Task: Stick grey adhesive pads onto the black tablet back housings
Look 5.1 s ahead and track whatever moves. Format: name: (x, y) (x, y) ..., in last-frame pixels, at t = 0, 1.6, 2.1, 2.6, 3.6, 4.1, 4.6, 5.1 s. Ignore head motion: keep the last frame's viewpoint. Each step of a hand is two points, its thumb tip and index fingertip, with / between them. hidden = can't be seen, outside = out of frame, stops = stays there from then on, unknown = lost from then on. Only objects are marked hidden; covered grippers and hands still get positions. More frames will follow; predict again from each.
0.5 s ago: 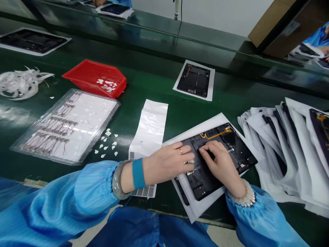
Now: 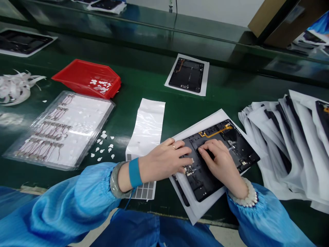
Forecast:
black tablet back housing on white sleeve: (187, 74) (168, 68) (212, 163) (208, 157) stops
white backing sheet of grey adhesive pads: (145, 145) (145, 145) (145, 145) (145, 145) (141, 155) (141, 148) stops
small grey adhesive pad: hidden hidden hidden hidden (135, 155) (189, 169) (188, 171) (187, 171)
left hand: (186, 169)/(189, 162) (184, 167)/(185, 164) (157, 165)/(159, 162) (130, 164)/(131, 151) (130, 156)/(137, 155) (155, 172)/(161, 166) (175, 174)/(180, 172) (178, 178)/(184, 173)
right hand: (201, 150)/(200, 152) (177, 66)/(181, 66) (235, 178)/(229, 169) (177, 189)/(180, 183) (137, 158)/(140, 159) (190, 164)/(195, 170) (190, 164)/(193, 172) (190, 164)/(193, 172)

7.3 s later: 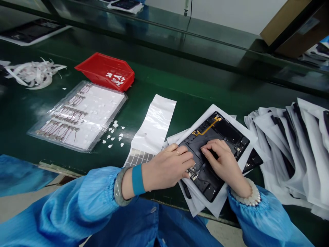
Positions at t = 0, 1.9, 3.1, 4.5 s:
tiny wired component: hidden hidden (59, 133) (200, 173)
left hand: (190, 174)/(190, 166) (74, 130)/(75, 133) (48, 141)/(66, 132) (198, 176)/(199, 181)
right hand: (204, 150)/(202, 152) (164, 157)/(165, 154) (45, 136)/(70, 140) (202, 172)/(201, 177)

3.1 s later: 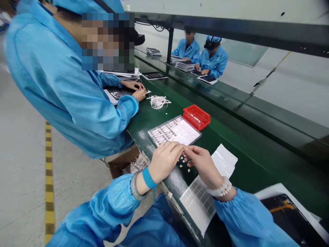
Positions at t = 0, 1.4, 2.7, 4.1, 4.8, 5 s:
tiny wired component: (184, 148) outside hidden hidden hidden hidden
tiny wired component: hidden hidden hidden (167, 136) (185, 153) (186, 156)
left hand: (182, 150)/(183, 148) outside outside (168, 138)/(165, 142) (184, 155)/(185, 153) (184, 156)/(186, 155)
right hand: (183, 147)/(182, 153) outside outside (244, 143)/(243, 144) (184, 159)/(184, 162) (185, 160)/(185, 163)

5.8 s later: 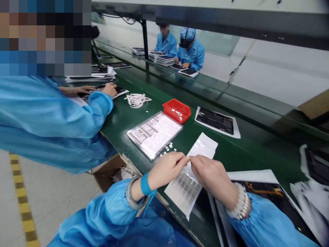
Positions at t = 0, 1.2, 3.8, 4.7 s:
black tablet back housing on white sleeve: (262, 202) (261, 213) (229, 125) (229, 125)
black tablet back housing on white sleeve: (318, 167) (318, 167) (290, 147) (259, 206)
left hand: (187, 156)/(184, 165) (225, 219)/(236, 218) (220, 212)/(230, 210) (197, 194)/(200, 182)
right hand: (195, 163)/(190, 165) (300, 245)/outside (313, 152)/(311, 151) (273, 244)/(264, 231)

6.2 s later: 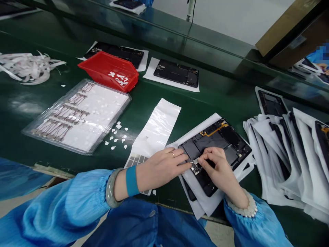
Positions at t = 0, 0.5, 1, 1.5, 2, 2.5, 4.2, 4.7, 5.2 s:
black tablet back housing on white sleeve: (272, 104) (272, 104) (272, 104) (272, 104) (272, 104) (272, 104) (250, 78) (222, 155) (216, 153)
left hand: (184, 166)/(190, 165) (184, 167)/(191, 165) (189, 177)/(197, 160) (189, 171)/(192, 165) (193, 167)/(195, 162) (192, 169)/(194, 161) (182, 162)/(189, 164) (180, 160)/(188, 151) (143, 168)/(143, 147)
right hand: (199, 158)/(199, 163) (199, 159)/(198, 164) (199, 158)/(198, 163) (213, 153)/(211, 151) (208, 154)/(206, 155) (208, 154)/(206, 156) (281, 72)/(270, 76) (222, 186)/(220, 178) (196, 182)/(193, 178)

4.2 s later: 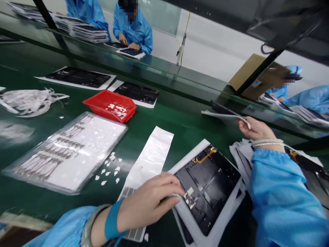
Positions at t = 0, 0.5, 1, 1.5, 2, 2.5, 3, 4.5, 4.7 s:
black tablet back housing on white sleeve: (226, 113) (215, 186) (208, 183) stops
white backing sheet of grey adhesive pads: (145, 177) (145, 177) (145, 177) (154, 175) (141, 184) (145, 175) stops
small grey adhesive pad: hidden hidden hidden (151, 196) (186, 179) (189, 190) (187, 190) (190, 188) (190, 188)
left hand: (177, 197)/(184, 199) (175, 195)/(182, 183) (135, 207)/(137, 182) (153, 196)/(147, 190) (156, 204)/(158, 181) (176, 197)/(181, 194) (175, 197)/(180, 193) (183, 190)/(186, 191) (183, 190)/(187, 191)
right hand: (246, 111)/(240, 112) (219, 222)/(216, 212) (192, 221)/(189, 215) (158, 197)/(156, 194) (188, 179)/(190, 185) (192, 187)/(192, 193) (192, 188)/(191, 193) (201, 181)/(200, 184) (201, 181)/(200, 184)

